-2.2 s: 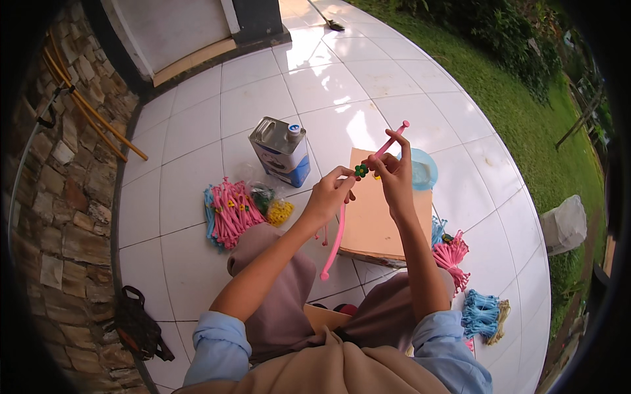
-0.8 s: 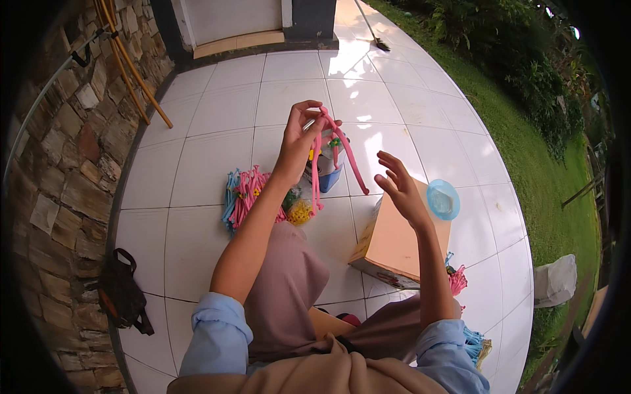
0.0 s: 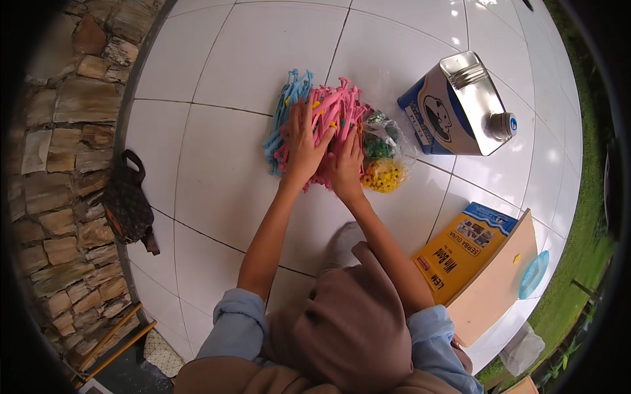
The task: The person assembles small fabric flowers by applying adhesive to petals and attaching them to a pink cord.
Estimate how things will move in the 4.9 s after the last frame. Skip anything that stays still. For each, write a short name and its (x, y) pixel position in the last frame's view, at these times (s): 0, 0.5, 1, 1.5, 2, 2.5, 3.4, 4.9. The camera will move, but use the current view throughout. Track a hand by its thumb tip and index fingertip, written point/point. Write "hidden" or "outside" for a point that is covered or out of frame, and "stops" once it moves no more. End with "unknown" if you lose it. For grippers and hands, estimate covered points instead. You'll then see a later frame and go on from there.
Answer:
small round can cap: (507, 125) (507, 125) (507, 125) (493, 117) (503, 129) (515, 135) (507, 262) hidden
left hand: (330, 124)/(306, 93) (470, 196)/(479, 143) (500, 201)/(512, 178) (481, 135)/(496, 95) (489, 146)/(502, 94) (485, 146)/(502, 99) (485, 126)/(501, 94) (590, 190)/(556, 123)
right hand: (332, 152)/(357, 126) (444, 235)/(461, 224) (487, 210)/(494, 205) (484, 120)/(490, 113) (503, 145)/(497, 134) (497, 139)/(514, 115) (487, 245)/(522, 228) unknown

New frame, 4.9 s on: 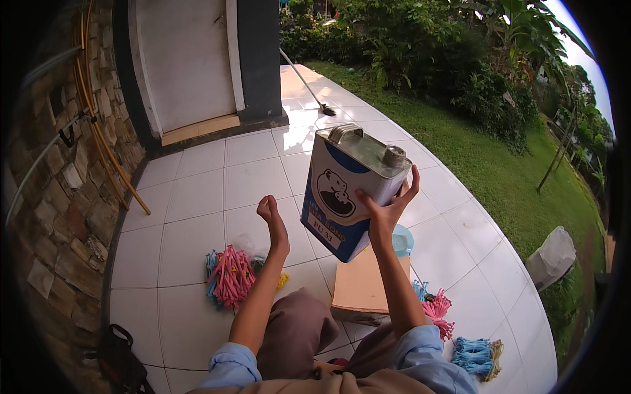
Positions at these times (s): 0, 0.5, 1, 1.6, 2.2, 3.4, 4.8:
blue and white metal glue can: (353, 192) (370, 188) (333, 210) (350, 205) (341, 210) (338, 217) (343, 219)
left hand: (274, 193)/(275, 191) (312, 200)/(327, 192) (290, 206)/(295, 198) (309, 185)/(314, 182) (296, 195)/(302, 192) (292, 206)/(299, 205) (292, 211)/(301, 209)
right hand: (357, 192)/(415, 166) (404, 198)/(436, 191) (362, 239)/(378, 237) (369, 236)/(383, 239) (366, 238)/(380, 238) (366, 244)/(382, 237) (373, 244)/(389, 231)

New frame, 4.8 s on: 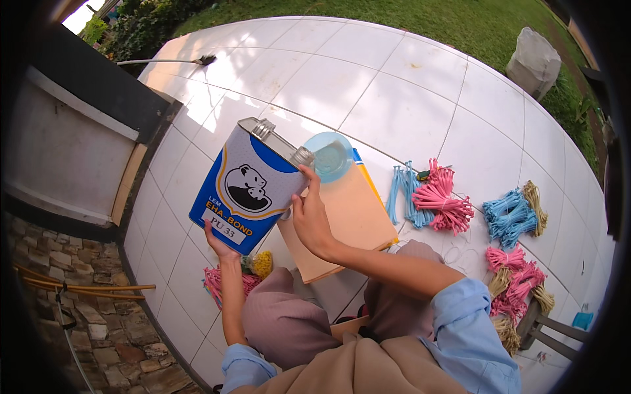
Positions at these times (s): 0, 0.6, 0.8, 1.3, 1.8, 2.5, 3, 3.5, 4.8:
blue and white metal glue can: (250, 187) (242, 179) (237, 178) (194, 224) (228, 221) (242, 210) (234, 213) stops
left hand: (205, 219)/(216, 203) (213, 220)/(225, 201) (216, 219)/(228, 199) (163, 235)/(165, 220) (216, 227)/(208, 226) (225, 217)/(218, 216) (238, 217)/(212, 216) (239, 217)/(213, 217) (280, 178)/(275, 168)
right hand: (297, 194)/(304, 166) (248, 201)/(296, 147) (237, 205)/(285, 142) (213, 244)/(206, 177) (254, 232)/(237, 195) (266, 221)/(254, 186) (259, 178)/(238, 189) (259, 180)/(241, 190) (332, 169)/(321, 152)

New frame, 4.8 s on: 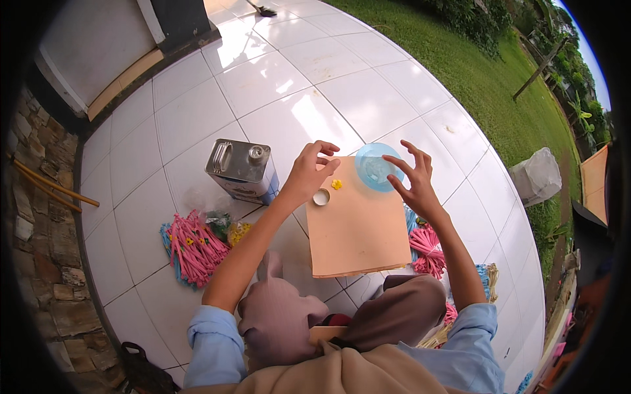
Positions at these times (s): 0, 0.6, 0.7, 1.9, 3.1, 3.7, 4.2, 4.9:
small round can cap: (320, 197) (320, 197) (320, 197) (273, 145) (259, 150) stops
bundle of plain pink straps: (427, 249) (427, 249) (427, 249) (427, 249) (427, 249) (424, 248) (444, 242) (435, 244)
left hand: (332, 162)/(327, 150) (351, 179)/(345, 154) (352, 179)/(345, 154) (256, 173)/(245, 151) (385, 162)/(388, 152) (413, 260)/(422, 245) (436, 252)/(441, 237) (428, 236)/(427, 242)
right hand: (384, 180)/(382, 160) (368, 204)/(375, 178) (370, 204)/(379, 179) (280, 152)/(263, 127) (452, 166)/(469, 130) (422, 264)/(439, 242) (468, 241)/(485, 227) (444, 252)/(457, 246)

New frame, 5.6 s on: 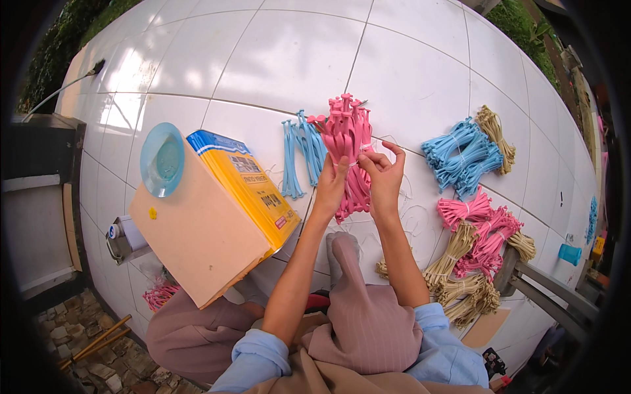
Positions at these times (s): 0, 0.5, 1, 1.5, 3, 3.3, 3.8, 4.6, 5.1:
few plain pink straps: hidden hidden hidden hidden hidden (426, 144) (438, 84) (78, 254) (100, 222)
left hand: (343, 155)/(341, 141) (337, 147)/(334, 141) (337, 146)/(332, 144) (338, 148)/(332, 141) (362, 168)/(366, 148) (359, 175)/(363, 151) (376, 158)/(369, 117) (61, 259)/(59, 230) (70, 248)/(71, 217)
right hand: (359, 156)/(380, 142) (354, 159)/(372, 153) (377, 169)/(389, 163) (349, 154)/(371, 136) (375, 159)/(398, 141) (425, 148)/(461, 135) (461, 79)/(505, 54) (205, 190)/(180, 128) (159, 248)/(151, 129)

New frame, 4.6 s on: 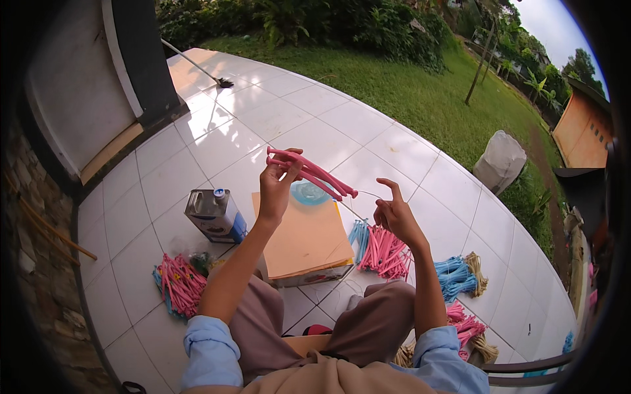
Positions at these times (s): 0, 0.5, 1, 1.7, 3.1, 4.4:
few plain pink straps: (311, 172) (319, 177) (297, 172) (335, 193) (320, 200) (365, 200)
left hand: (302, 162)/(302, 153) (294, 165)/(298, 157) (277, 169)/(279, 163) (307, 205)/(299, 182) (316, 181)/(323, 173) (319, 196)/(315, 172)
right hand: (382, 203)/(384, 182) (347, 208)/(365, 173) (329, 247)/(327, 217) (342, 191)/(342, 180) (391, 187)/(398, 197) (356, 190)/(361, 175)

